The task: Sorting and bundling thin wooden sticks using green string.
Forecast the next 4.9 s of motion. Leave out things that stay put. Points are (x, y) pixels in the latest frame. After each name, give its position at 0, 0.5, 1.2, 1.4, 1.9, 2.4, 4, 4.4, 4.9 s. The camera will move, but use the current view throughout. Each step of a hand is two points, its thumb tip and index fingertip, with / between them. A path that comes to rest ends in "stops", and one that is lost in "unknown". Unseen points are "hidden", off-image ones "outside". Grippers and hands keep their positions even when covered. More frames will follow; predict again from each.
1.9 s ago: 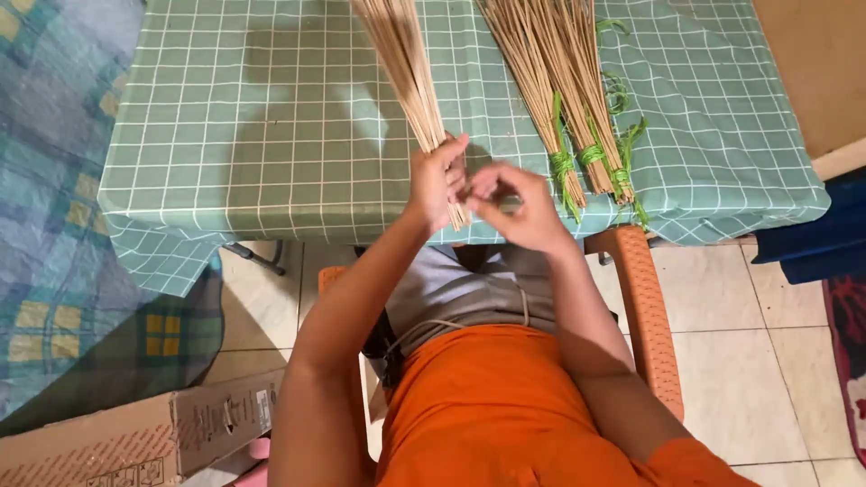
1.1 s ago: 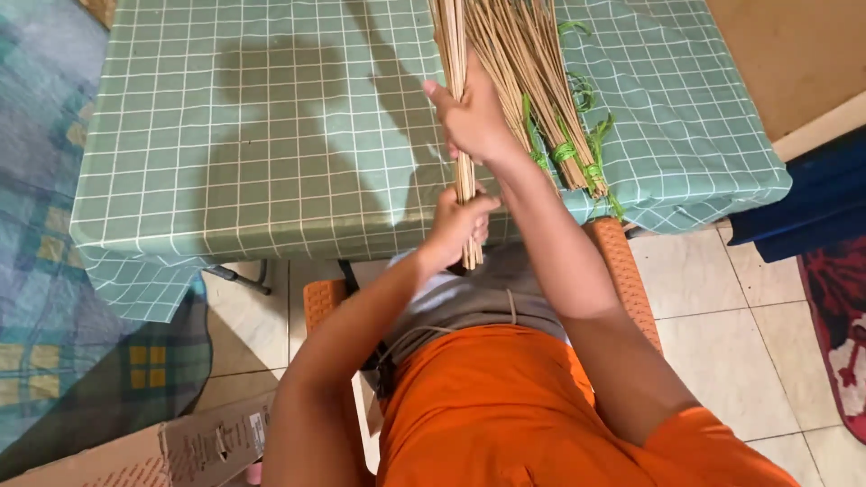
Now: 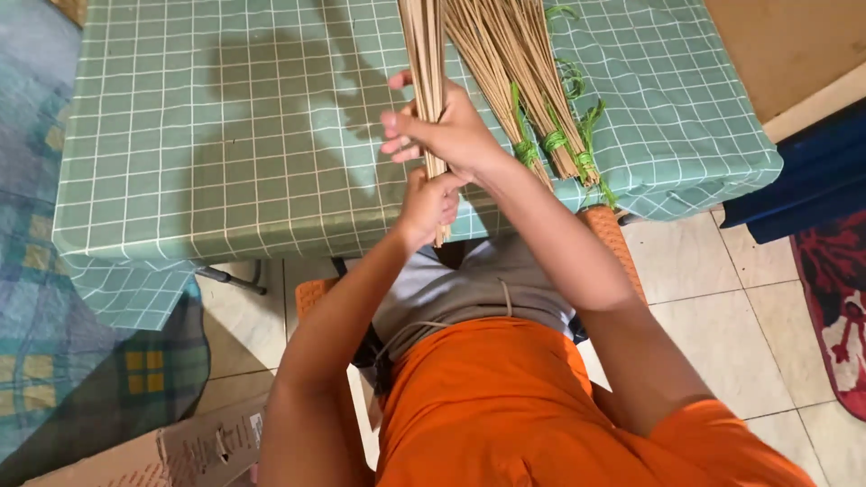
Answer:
bundle of thin wooden sticks: (428, 68) (436, 61) (432, 54) (428, 61) (433, 60) (437, 62) (341, 59) (351, 88) (370, 87)
green string: (568, 76) (568, 76) (568, 76) (568, 76) (568, 76) (568, 76) hidden (510, 129) (499, 126)
left hand: (463, 179)/(442, 196) (470, 198)/(467, 199) (485, 199)/(479, 197) (473, 202)/(473, 206) (476, 191)/(451, 207) (467, 190)/(462, 200) (418, 141)/(410, 169) (407, 127)/(434, 145) (426, 164)/(420, 137)
right hand: (386, 112)/(390, 93) (398, 53)/(410, 98) (399, 72)/(409, 97) (395, 75)/(404, 101) (395, 74)/(413, 98) (402, 82)/(415, 94) unknown

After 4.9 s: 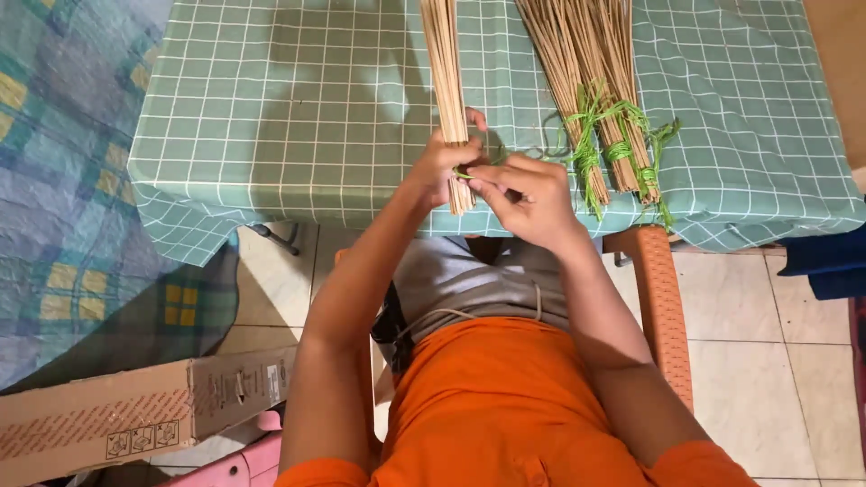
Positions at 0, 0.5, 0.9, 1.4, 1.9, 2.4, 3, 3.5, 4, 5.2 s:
bundle of thin wooden sticks: (445, 65) (397, 64) (438, 61) (477, 53) (427, 25) (391, 49) (401, 51) (342, 63) (307, 70) (287, 125)
green string: (575, 122) (537, 133) (520, 118) (572, 131) (568, 154) (526, 187) (511, 228) (516, 225) (521, 220) (467, 199)
left hand: (485, 151)/(485, 123) (468, 149)/(457, 120) (496, 177)/(483, 156) (499, 189)/(488, 167) (480, 125)/(454, 156) (470, 115)/(448, 145) (469, 110)/(456, 141) (487, 115)/(491, 138) (479, 122)/(483, 129) (441, 92)/(458, 99)
right hand: (476, 180)/(466, 177) (522, 124)/(480, 145) outside outside (627, 53)/(590, 89) (572, 101)/(576, 121) (451, 201)/(485, 157) (492, 172)/(505, 148) (489, 171)/(522, 139) (485, 171)/(470, 165)

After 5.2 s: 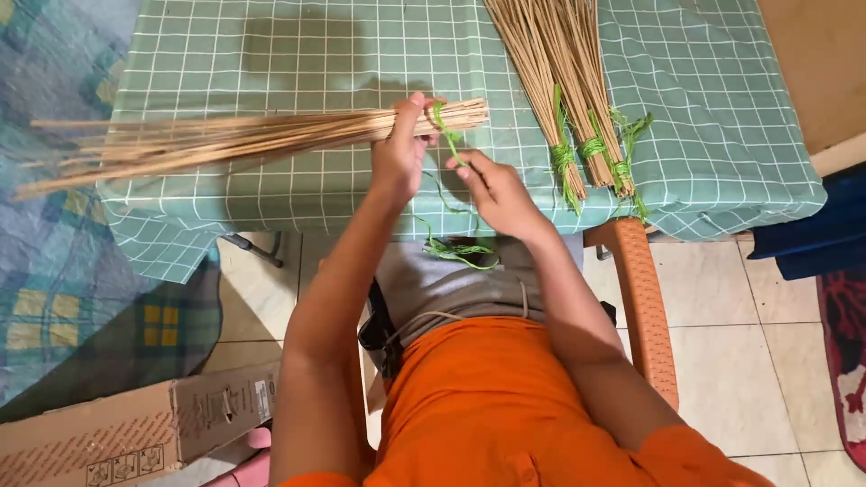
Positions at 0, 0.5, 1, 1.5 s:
bundle of thin wooden sticks: (264, 135) (278, 138) (283, 113) (327, 116)
green string: (449, 203) (458, 196) (471, 179) (509, 170)
left hand: (419, 98)/(436, 105) (425, 104)/(438, 110) (430, 107)/(454, 121) (481, 144)/(499, 154)
right hand: (466, 175)/(451, 169) (463, 187)/(447, 186) (476, 185)/(464, 184) (549, 155)/(516, 151)

